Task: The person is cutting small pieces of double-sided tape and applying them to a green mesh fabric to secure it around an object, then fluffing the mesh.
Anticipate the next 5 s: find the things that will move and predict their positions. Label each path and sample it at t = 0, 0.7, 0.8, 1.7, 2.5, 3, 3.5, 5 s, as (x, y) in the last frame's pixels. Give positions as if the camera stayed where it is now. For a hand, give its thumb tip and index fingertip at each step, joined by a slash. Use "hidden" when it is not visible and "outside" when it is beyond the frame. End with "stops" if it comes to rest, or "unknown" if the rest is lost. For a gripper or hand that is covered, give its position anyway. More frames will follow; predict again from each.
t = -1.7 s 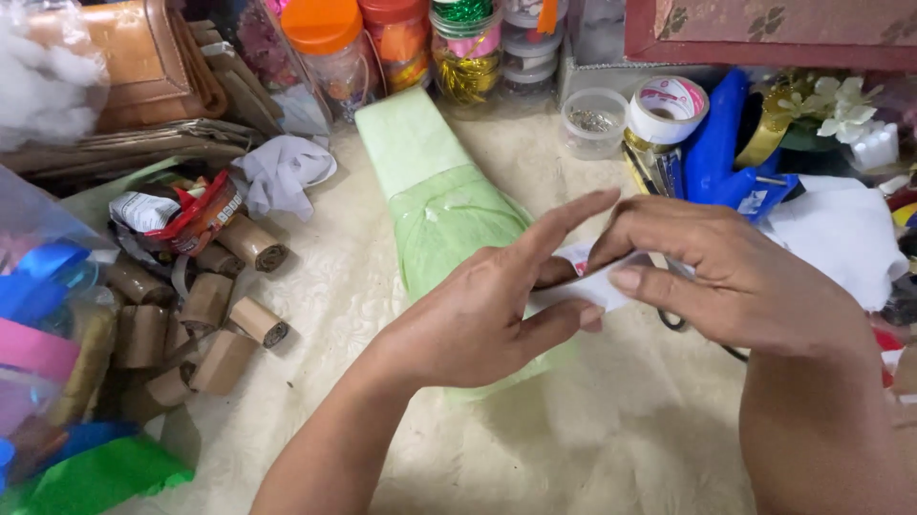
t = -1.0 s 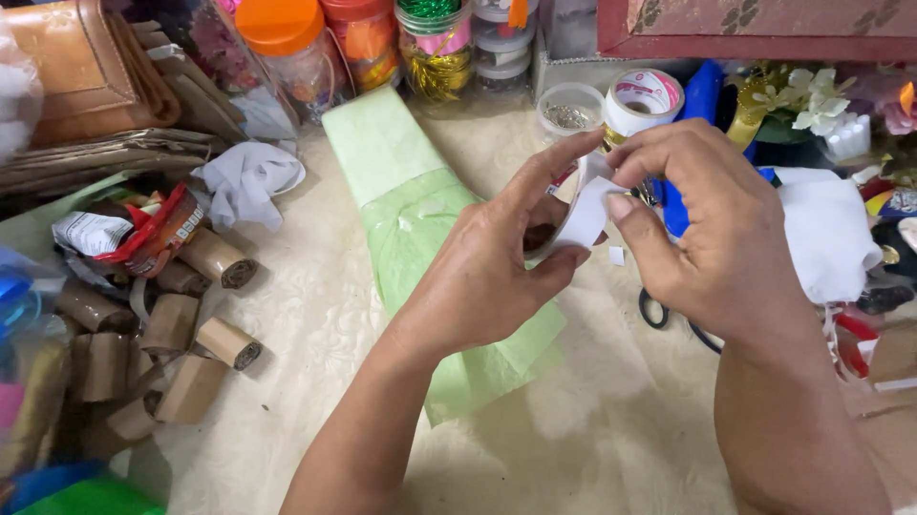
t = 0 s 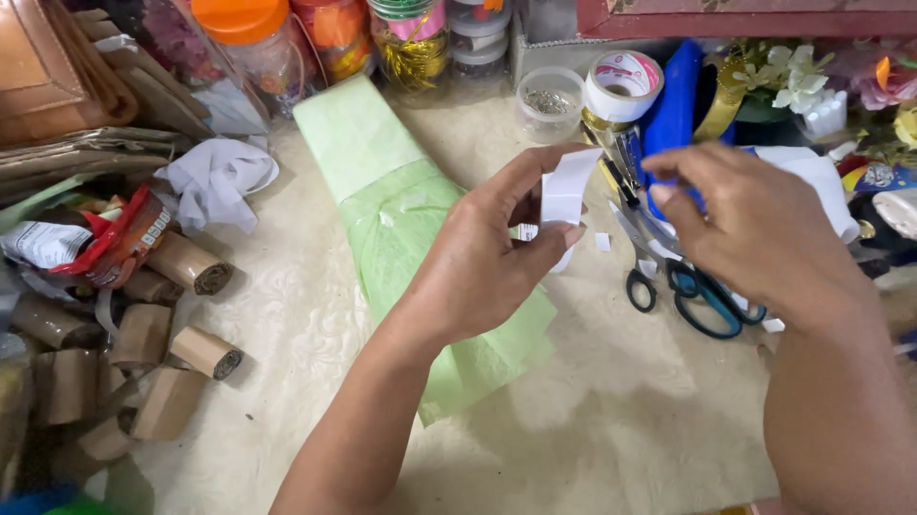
double-sided tape roll: (547, 236) (545, 238) (542, 245) (528, 244) (527, 244) (524, 252) (520, 252) (523, 272)
black-handled scissors: (642, 257) (632, 248) (632, 246) (635, 275) (681, 256) (679, 275) (701, 238) (640, 251)
left hand: (571, 226)/(596, 157) (554, 226)/(594, 148) (558, 220)/(576, 139) (535, 202)/(559, 137) (533, 203)/(561, 143) (536, 216)/(567, 175) (530, 212)/(562, 170) (538, 251)/(584, 212)
right hand: (663, 186)/(654, 165) (634, 259)/(646, 242) (637, 257)/(647, 241) (665, 305)/(650, 291) (687, 280)/(655, 247) (711, 287)/(671, 230) (745, 277)/(697, 219) (701, 286)/(649, 244)

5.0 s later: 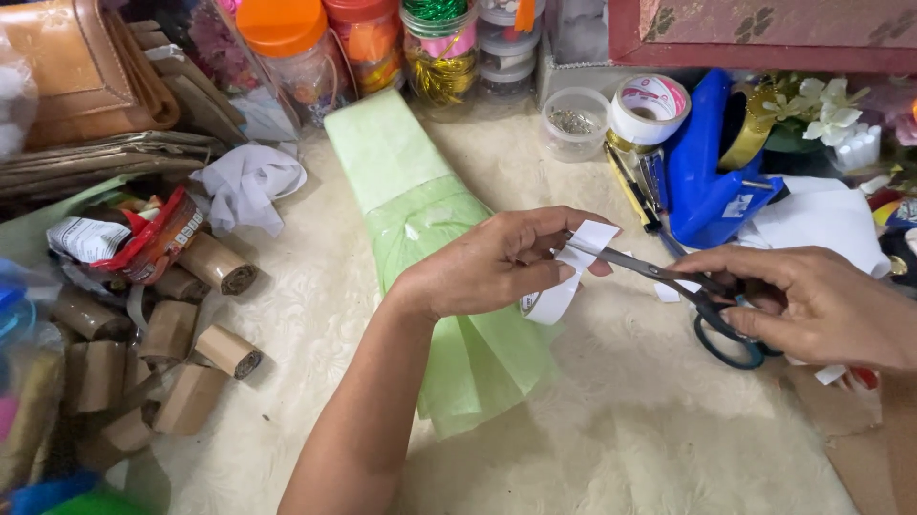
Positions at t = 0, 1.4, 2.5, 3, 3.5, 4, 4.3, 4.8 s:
black-handled scissors: (671, 278) (672, 248) (670, 270) (672, 271) (681, 282) (680, 288) stops
left hand: (566, 271)/(613, 235) (569, 281)/(610, 188) (565, 278)/(604, 172) (564, 279)/(604, 172) (565, 284)/(611, 172) stops
right hand: (725, 313)/(673, 268) (741, 306)/(694, 235) (731, 304)/(675, 263) (733, 304)/(680, 262) (732, 313)/(688, 274) (741, 322)/(686, 283) (746, 322)/(690, 284) (753, 325)/(693, 283)

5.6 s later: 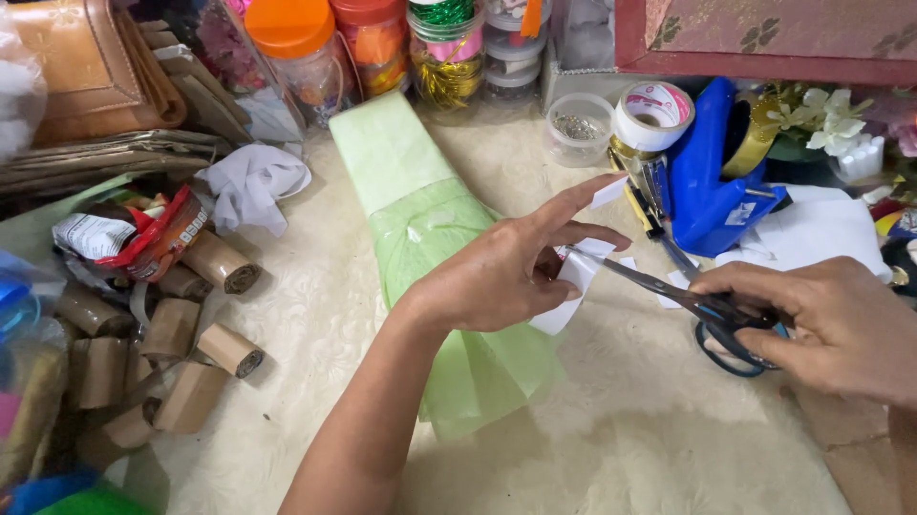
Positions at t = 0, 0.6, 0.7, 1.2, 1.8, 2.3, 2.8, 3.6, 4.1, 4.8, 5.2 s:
double-sided tape roll: (553, 299) (550, 299) (551, 300) (550, 309) (552, 310) (554, 314) (557, 314) (558, 316) (558, 322) (555, 329) (565, 337)
black-handled scissors: (683, 298) (668, 298) (667, 296) (667, 297) (669, 298) (676, 304) (673, 304) (676, 309) (677, 313) (682, 320) (684, 341)
small white tape piece: (609, 193) (611, 195) (610, 195) (614, 252) (613, 247) (609, 246) (609, 238) (613, 238) (615, 239) (618, 245) (627, 253)
left hand: (565, 288)/(620, 174) (566, 290)/(625, 175) (566, 294)/(624, 177) (581, 294)/(620, 258) (582, 300)/(620, 254) (585, 305)/(617, 262) (588, 305)/(622, 264) (593, 309)/(629, 265) (592, 314)/(630, 268) (590, 320)/(629, 272) (597, 332)/(642, 279)
right hand: (748, 338)/(691, 288) (742, 350)/(687, 292) (745, 347)/(682, 288) (730, 327)/(669, 292) (736, 331)/(675, 295) (713, 341)/(677, 310) (703, 344)/(672, 310) (705, 349)/(674, 327) (700, 348)/(670, 329) (714, 365)/(682, 337) (712, 380)/(679, 349)

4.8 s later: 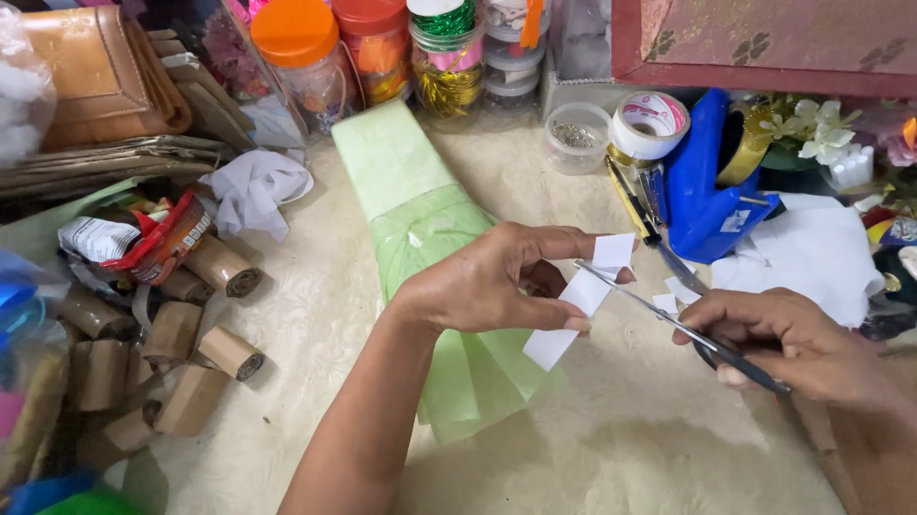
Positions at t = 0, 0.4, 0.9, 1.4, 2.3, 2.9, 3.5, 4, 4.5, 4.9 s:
double-sided tape roll: (552, 332) (562, 340) (561, 310) (566, 303) (575, 183) (563, 206) (549, 231) stops
black-handled scissors: (678, 325) (680, 346) (699, 317) (721, 313) (771, 330) (726, 331) (698, 345) (675, 347) (693, 286) (682, 279)
small white tape piece: (613, 250) (622, 258) (601, 197) (609, 200) (700, 153) (690, 185) (680, 218) (675, 205) (469, 203) (422, 252)
small white tape piece: hidden (608, 291) (627, 256) (649, 260) (719, 262) (675, 279) (636, 298) (586, 291) (517, 282) (475, 316)
left hand: (586, 323)/(624, 276) (593, 335)/(637, 284) (591, 281)/(613, 196) (600, 287)/(621, 198) (600, 202)/(697, 133) (603, 218)/(649, 155) (622, 288)/(692, 209) (621, 292)/(683, 193) (483, 287)/(479, 195) (445, 322)/(434, 239)
right hand: (709, 369)/(678, 342) (707, 385)/(675, 354) (734, 374)/(711, 321) (769, 364)/(744, 315) (818, 386)/(785, 335) (786, 386)/(757, 335) (748, 391)/(719, 335) (711, 396)/(689, 334) (704, 321)/(745, 298) (701, 311)/(693, 311)

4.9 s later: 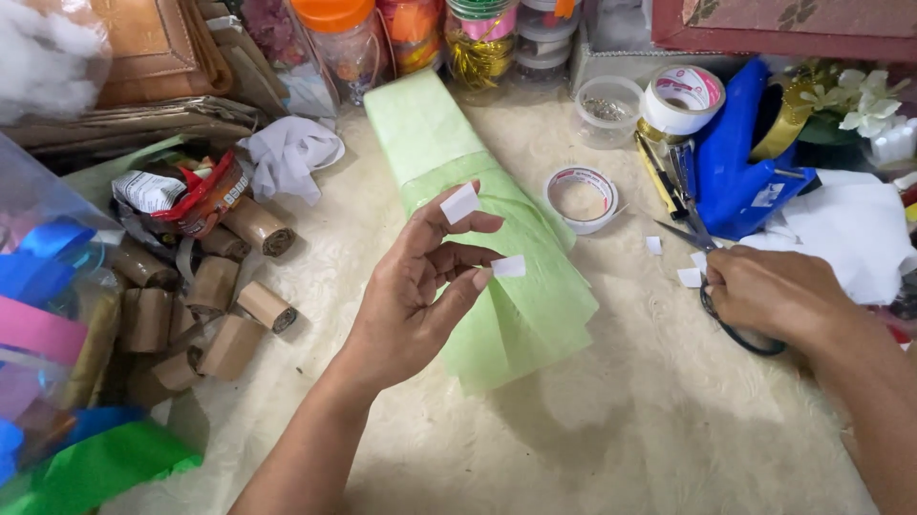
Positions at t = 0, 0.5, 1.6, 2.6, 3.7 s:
green mesh wrapped bundle: (487, 233) (487, 233) (487, 233) (471, 213) (470, 212)
small white tape piece: (460, 203) (476, 194) (494, 282) (425, 258) (405, 239)
small white tape piece: (509, 266) (524, 257) (523, 226) (484, 259) (465, 251)
left hand: (479, 271)/(472, 191) (501, 269)/(488, 181) (508, 373)/(490, 258) (412, 344)/(429, 239) (423, 347)/(395, 225)
right hand: (726, 285)/(718, 286) (547, 255)/(547, 252) (547, 241)/(544, 228) (500, 274)/(502, 263) (486, 283)/(484, 258)

